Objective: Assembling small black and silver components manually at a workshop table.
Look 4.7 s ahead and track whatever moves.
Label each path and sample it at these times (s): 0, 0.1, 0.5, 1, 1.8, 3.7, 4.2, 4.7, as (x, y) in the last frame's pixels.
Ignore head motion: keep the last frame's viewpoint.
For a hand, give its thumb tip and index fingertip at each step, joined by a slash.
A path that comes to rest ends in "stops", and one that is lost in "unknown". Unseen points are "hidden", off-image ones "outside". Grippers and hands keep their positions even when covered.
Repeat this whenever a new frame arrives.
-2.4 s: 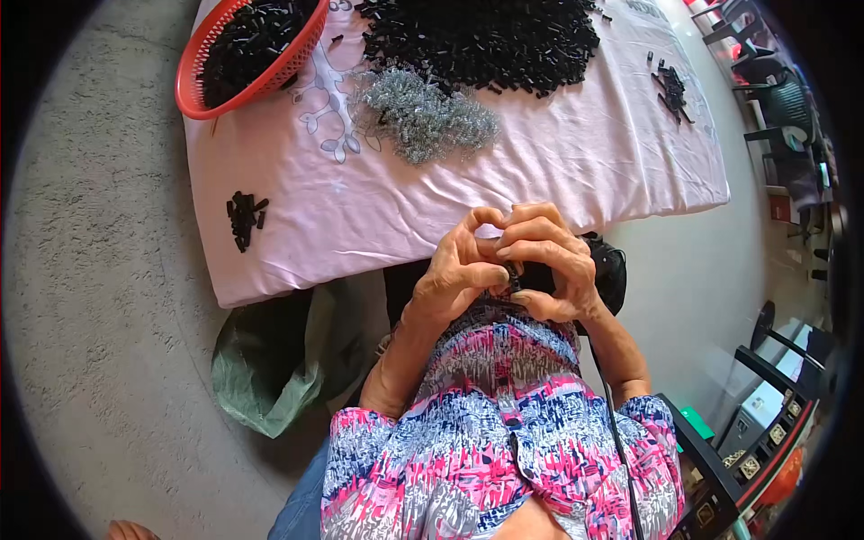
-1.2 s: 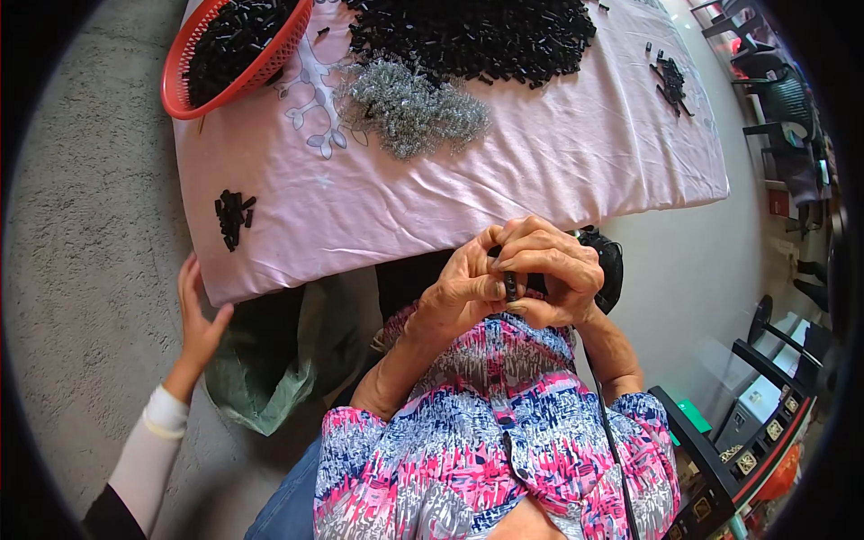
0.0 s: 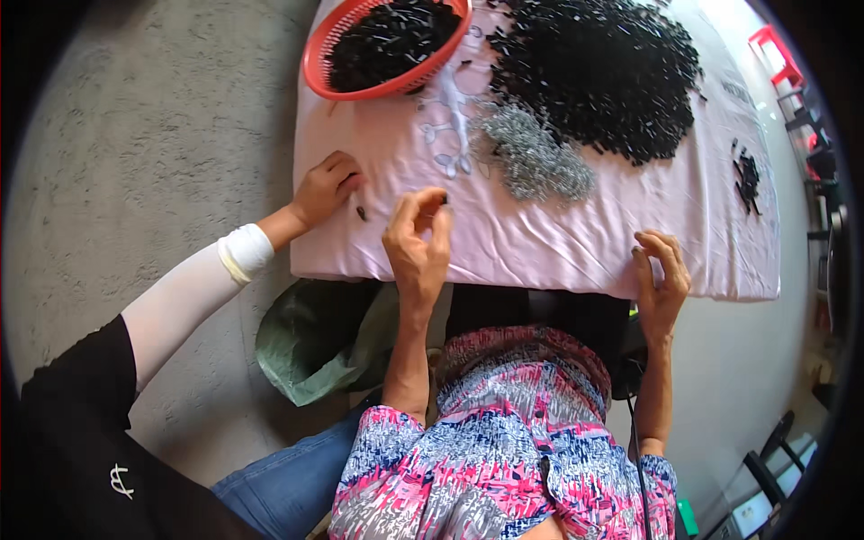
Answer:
small black plastic clip: (444, 200) (398, 187) (371, 182) stops
small black plastic clip: hidden hidden hidden hidden hidden (540, 262) (560, 277) (573, 287)
left hand: (392, 176)/(394, 164) (346, 164)/(345, 158) (375, 179)/(366, 170) (582, 132)/(588, 121) (650, 129)/(651, 124) (528, 263)/(540, 246) (545, 279)/(556, 266) (561, 291)/(568, 279)
right hand: (640, 253)/(643, 238) (636, 250)/(639, 237) (630, 251)/(633, 239) (621, 246)/(624, 234) (618, 248)/(621, 235) (631, 218)/(629, 208) (587, 296)/(584, 284) (588, 300)/(588, 286)

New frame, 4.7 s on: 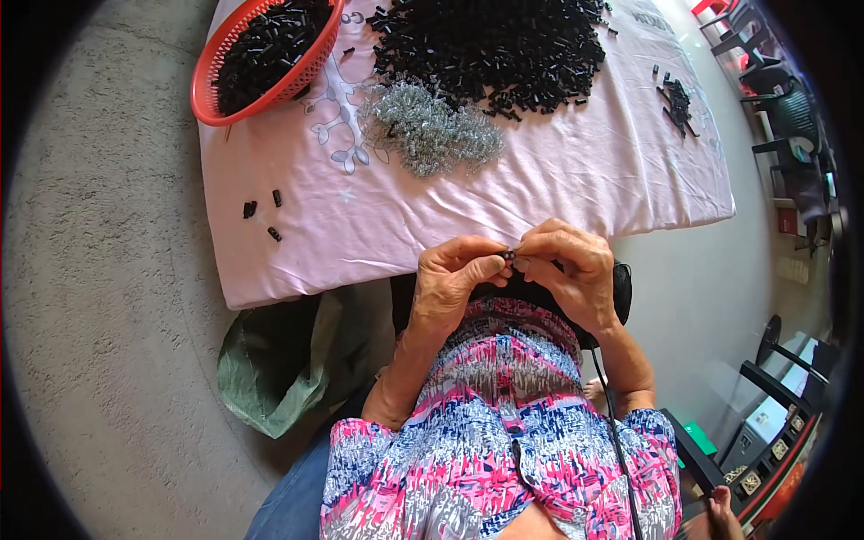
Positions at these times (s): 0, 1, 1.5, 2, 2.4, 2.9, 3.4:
small black plastic clip: (506, 255) (470, 231) (490, 239) (499, 257) (504, 257) (509, 257) (510, 263)
small black plastic clip half: hidden (518, 117) (541, 232) (524, 261) (518, 261) (520, 266) (517, 272)
left hand: (494, 262)/(499, 247) (450, 236)/(465, 217) (477, 247)/(485, 227) (491, 261)/(494, 240) (492, 261)/(491, 244) (495, 263)/(502, 241) (497, 265)/(501, 248)
right hand: (525, 265)/(521, 250) (527, 122)/(525, 112) (552, 245)/(551, 230) (532, 278)/(532, 263) (531, 277)/(528, 264) (527, 278)/(526, 268) (521, 288)/(526, 277)

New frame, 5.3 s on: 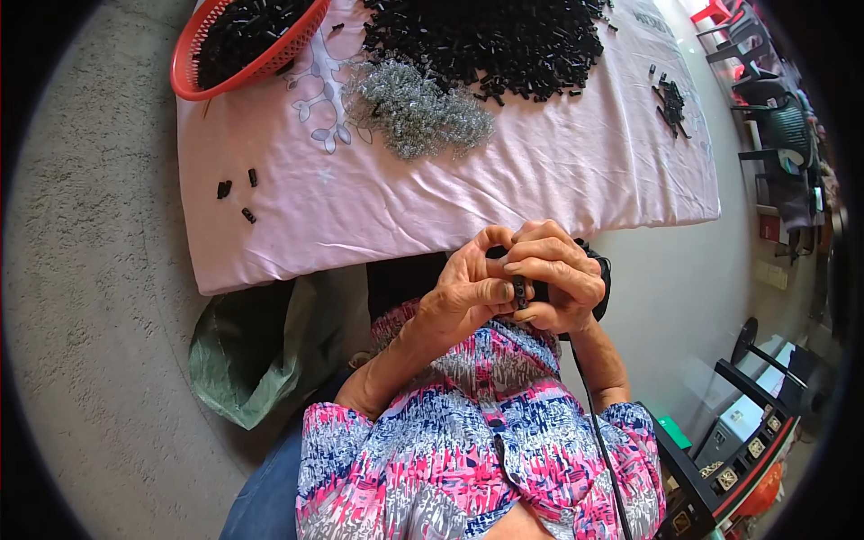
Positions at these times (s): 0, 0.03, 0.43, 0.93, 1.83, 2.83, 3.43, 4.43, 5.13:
small black plastic clip: (520, 290) (520, 291) (523, 291) (525, 302) (512, 298) (293, 188) (250, 173) (248, 187) (248, 187)
left hand: (503, 283)/(511, 234) (503, 282)/(510, 233) (509, 282)/(511, 237) (511, 302)/(529, 240) (499, 299)/(516, 237) (301, 194)/(291, 183) (260, 178)/(251, 176) (454, 25)/(451, 19) (481, 32)/(478, 27)
right hand: (505, 324)/(513, 266) (505, 323)/(513, 266) (511, 319)/(516, 267) (507, 316)/(519, 278) (511, 329)/(506, 266) (586, 178)/(582, 167) (572, 179)/(572, 168) stops

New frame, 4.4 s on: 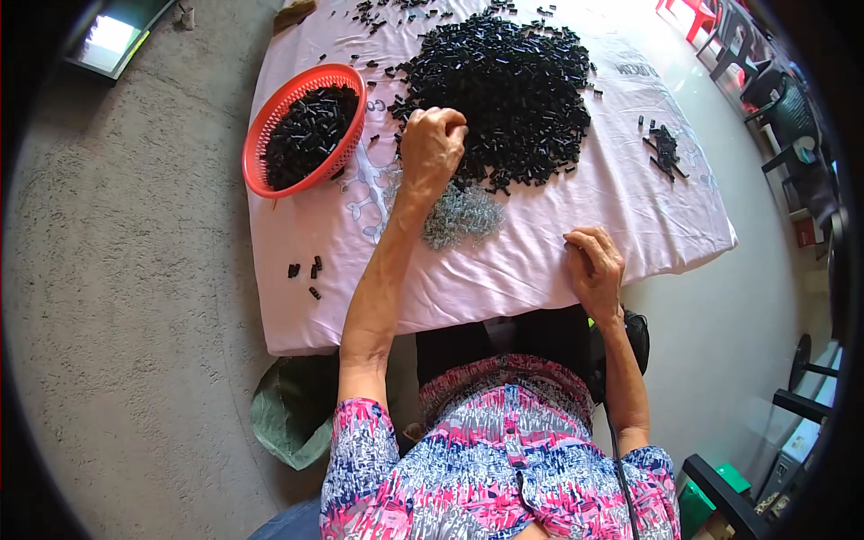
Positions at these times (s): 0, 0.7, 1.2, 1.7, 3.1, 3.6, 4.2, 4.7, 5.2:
left hand: (464, 129)/(461, 122) (488, 129)/(485, 125) (478, 134)/(486, 128) (466, 289)/(478, 277) (490, 154)/(487, 148) (452, 154)/(454, 151) (460, 284)/(465, 269) (460, 296)/(469, 288) (460, 299)/(469, 287)
right hand: (574, 249)/(572, 238) (573, 248)/(572, 237) (572, 248)/(571, 237) (575, 226)/(568, 216) (564, 245)/(561, 235) (560, 245)/(557, 235) (547, 209)/(542, 203) (523, 233)/(520, 224) (516, 233)/(514, 224)

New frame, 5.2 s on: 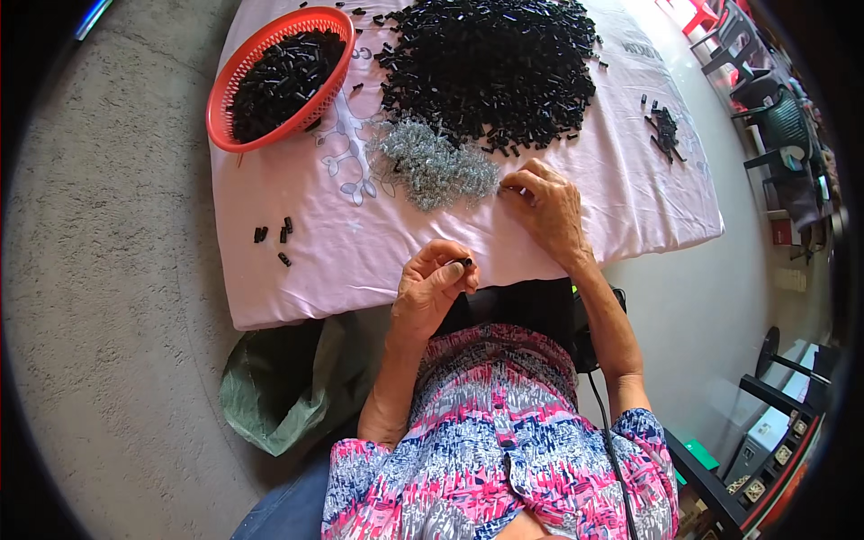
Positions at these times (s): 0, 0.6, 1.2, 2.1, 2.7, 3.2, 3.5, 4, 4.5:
small black plastic clip: (464, 263) (496, 273) (499, 286) (486, 258) (501, 270) (507, 280) (512, 285) (517, 301) (513, 308)
small black plastic clip half: hidden hidden hidden (524, 157) (531, 268) (521, 285) (521, 290) (524, 304) (517, 314)
tiny silver spring: (501, 188) (503, 275) hidden hidden hidden hidden hidden hidden hidden
left hand: (451, 266)/(461, 253) (485, 279)/(487, 264) (485, 282)/(493, 274) (469, 262)/(480, 251) (489, 280)/(494, 261) (500, 289)/(500, 265) (505, 295)/(504, 269) (507, 308)/(509, 293) (502, 314)/(506, 300)
right hand: (510, 196)/(508, 187) (518, 279)/(514, 269) (513, 289)/(507, 268) (532, 163)/(534, 159) (538, 279)/(539, 266) (529, 300)/(530, 285) (528, 303)/(529, 287) (530, 311)/(530, 302) (518, 325)/(524, 311)

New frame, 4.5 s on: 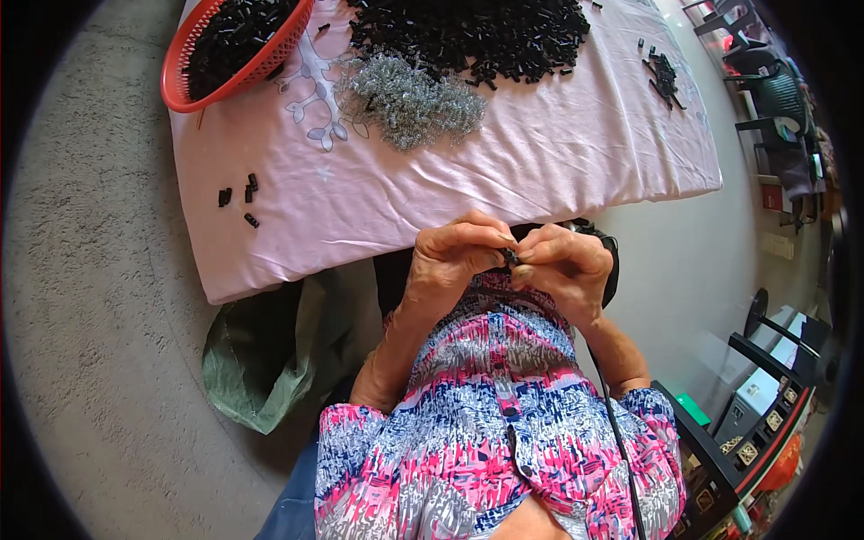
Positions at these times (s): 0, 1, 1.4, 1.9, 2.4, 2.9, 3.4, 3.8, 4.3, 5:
small black plastic clip: (509, 256) (511, 280) (509, 282) (508, 285) (433, 237) (236, 201) (243, 206) stops
left hand: (497, 263)/(502, 248) (495, 276)/(505, 228) (499, 274)/(500, 228) (492, 279)/(499, 232) (419, 238)/(417, 204) (239, 203)/(230, 203) (472, 81)/(467, 73) (491, 92)/(494, 82) (455, 32)/(461, 24) (424, 172)/(434, 155)
right hand: (515, 276)/(522, 259) (495, 303)/(503, 254) (497, 304)/(502, 258) (495, 303)/(498, 264) (534, 244)/(549, 200) (582, 153)/(579, 142) (567, 158)/(569, 148) (565, 160)/(569, 149) unknown

